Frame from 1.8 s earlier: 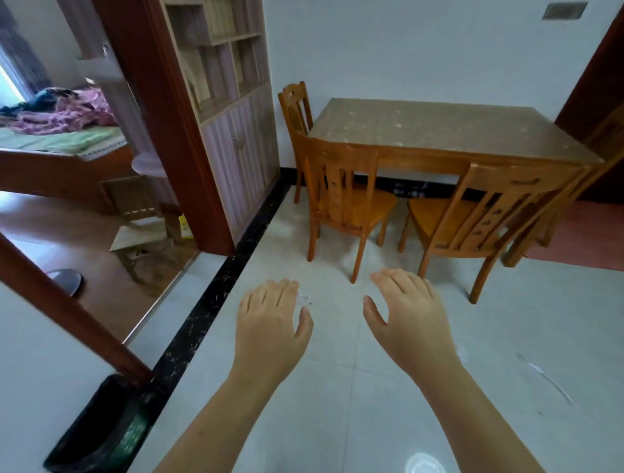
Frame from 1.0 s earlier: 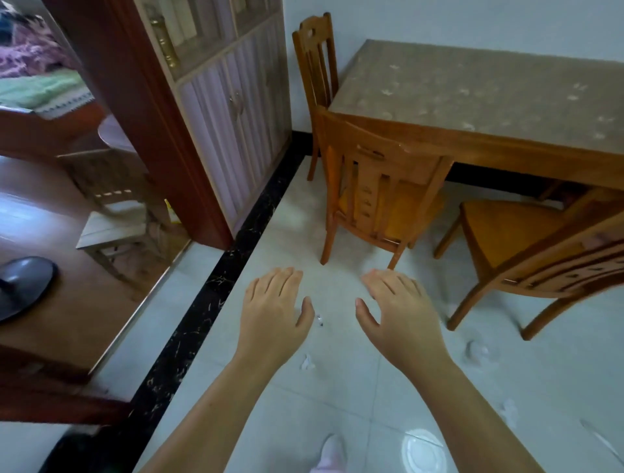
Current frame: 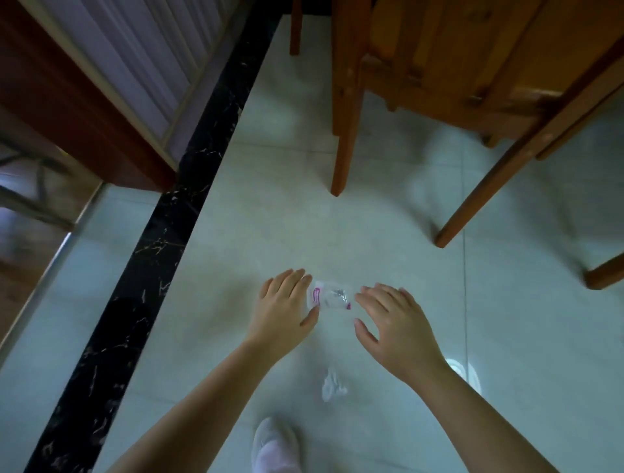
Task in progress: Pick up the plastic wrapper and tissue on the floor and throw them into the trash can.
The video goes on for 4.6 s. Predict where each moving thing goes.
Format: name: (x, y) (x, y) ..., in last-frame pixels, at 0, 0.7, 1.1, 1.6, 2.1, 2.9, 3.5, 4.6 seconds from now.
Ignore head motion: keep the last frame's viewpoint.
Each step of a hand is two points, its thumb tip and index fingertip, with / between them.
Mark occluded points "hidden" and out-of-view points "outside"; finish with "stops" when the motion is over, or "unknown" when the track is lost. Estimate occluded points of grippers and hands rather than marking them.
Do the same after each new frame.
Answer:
clear plastic wrapper with pink print: (331, 296) (331, 296) (335, 300) (331, 289) (330, 289) (325, 293) (147, 267) hidden
small crumpled white tissue: (333, 386) (333, 386) (333, 386) (331, 388) (339, 388) (386, 337) hidden hidden
left hand: (314, 305)/(305, 287) (316, 316)/(307, 283) (320, 316)/(317, 276) (320, 314)/(314, 283) (331, 307)/(323, 286) (317, 308)/(315, 301) unknown
right hand: (360, 318)/(361, 301) (348, 371)/(345, 356) (337, 399)/(329, 369) (331, 400)/(323, 377) (338, 376)/(334, 371) (376, 331)/(375, 329) unknown

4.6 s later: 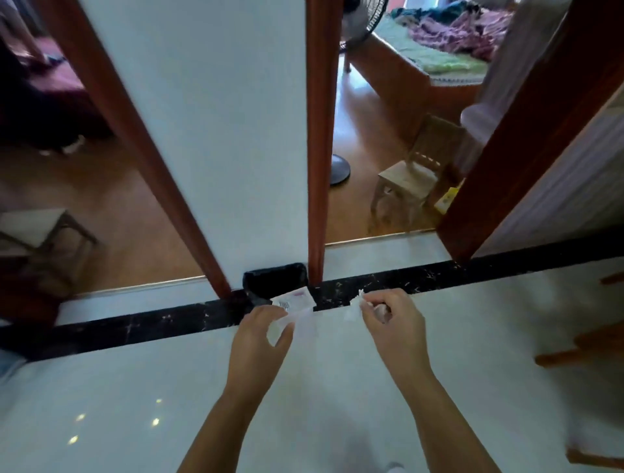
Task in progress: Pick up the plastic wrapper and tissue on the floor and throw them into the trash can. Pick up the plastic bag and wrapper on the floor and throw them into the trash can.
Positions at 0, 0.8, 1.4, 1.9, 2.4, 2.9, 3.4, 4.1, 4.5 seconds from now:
clear plastic wrapper with pink print: (294, 305) (265, 245) (271, 266) hidden hidden hidden hidden hidden hidden
small crumpled white tissue: (361, 304) (286, 240) (289, 263) (280, 259) hidden hidden hidden hidden hidden
left hand: (290, 322)/(287, 311) (261, 257)/(262, 251) (268, 266)/(269, 264) (262, 265)/(261, 260) (255, 266)/(253, 262) (268, 225)/(270, 226) (287, 172)/(297, 174) (421, 256)/(440, 264) outside
right hand: (362, 301)/(361, 301) (291, 242)/(291, 242) (292, 264)/(293, 263) (284, 260)/(284, 260) (278, 268)/(283, 266) (290, 232)/(295, 228) (308, 189)/(320, 185) (440, 301)/(471, 315) outside

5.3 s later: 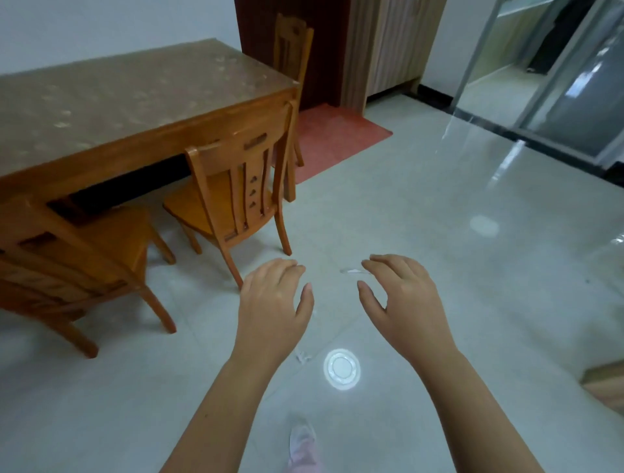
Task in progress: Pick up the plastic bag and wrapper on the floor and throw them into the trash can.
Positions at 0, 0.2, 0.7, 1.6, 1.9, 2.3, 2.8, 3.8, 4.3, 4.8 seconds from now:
translucent plastic bag: (269, 292) (269, 292) (269, 292) (269, 292) (269, 292) (269, 292) (269, 292) (274, 290) (295, 265) (309, 225)
long thin white wrapper strip: (353, 271) (353, 271) (353, 271) (353, 271) (353, 271) (363, 271) (340, 274) (310, 269) (316, 243) (338, 197)
left hand: (306, 282)/(300, 273) (318, 226)/(312, 224) (344, 182)/(335, 184) (308, 272)/(301, 270) (298, 284)/(290, 283) (289, 290)/(282, 285) (287, 294)/(280, 289) (281, 292)/(276, 289) (299, 266)/(292, 264) (320, 227)/(314, 223)
right hand: (367, 279)/(368, 267) (371, 229)/(371, 223) (376, 165)/(372, 165) (334, 264)/(332, 259) (339, 275)/(337, 268) (347, 274)/(345, 271) (341, 275)/(339, 274) (309, 271)/(307, 272) (309, 245)/(309, 245) (323, 198)/(322, 193)

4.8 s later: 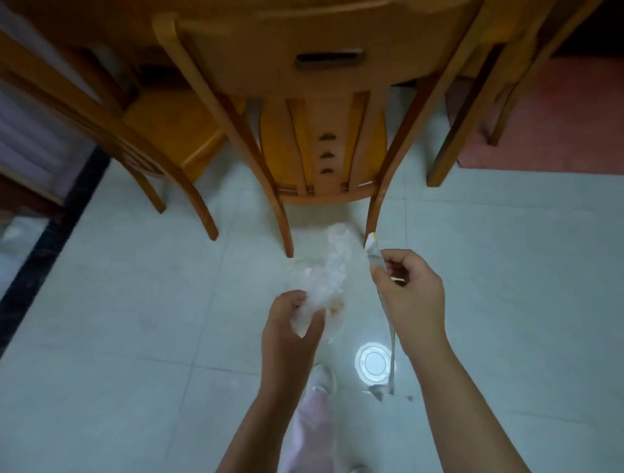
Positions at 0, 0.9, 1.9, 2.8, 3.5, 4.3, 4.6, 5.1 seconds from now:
translucent plastic bag: (323, 281) outside outside outside outside stops
long thin white wrapper strip: (384, 297) hidden hidden outside outside hidden hidden hidden

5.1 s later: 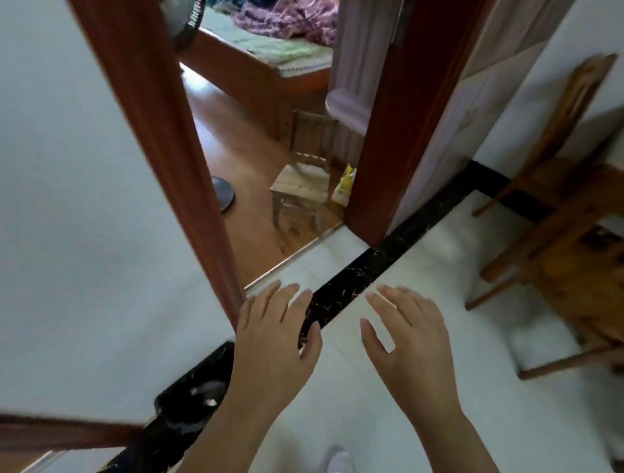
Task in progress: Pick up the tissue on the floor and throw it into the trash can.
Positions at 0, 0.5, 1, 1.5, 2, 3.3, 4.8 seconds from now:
left hand: (314, 319)/(308, 294) outside/(602, 391) outside outside outside outside outside
right hand: (366, 318)/(368, 296) outside unknown

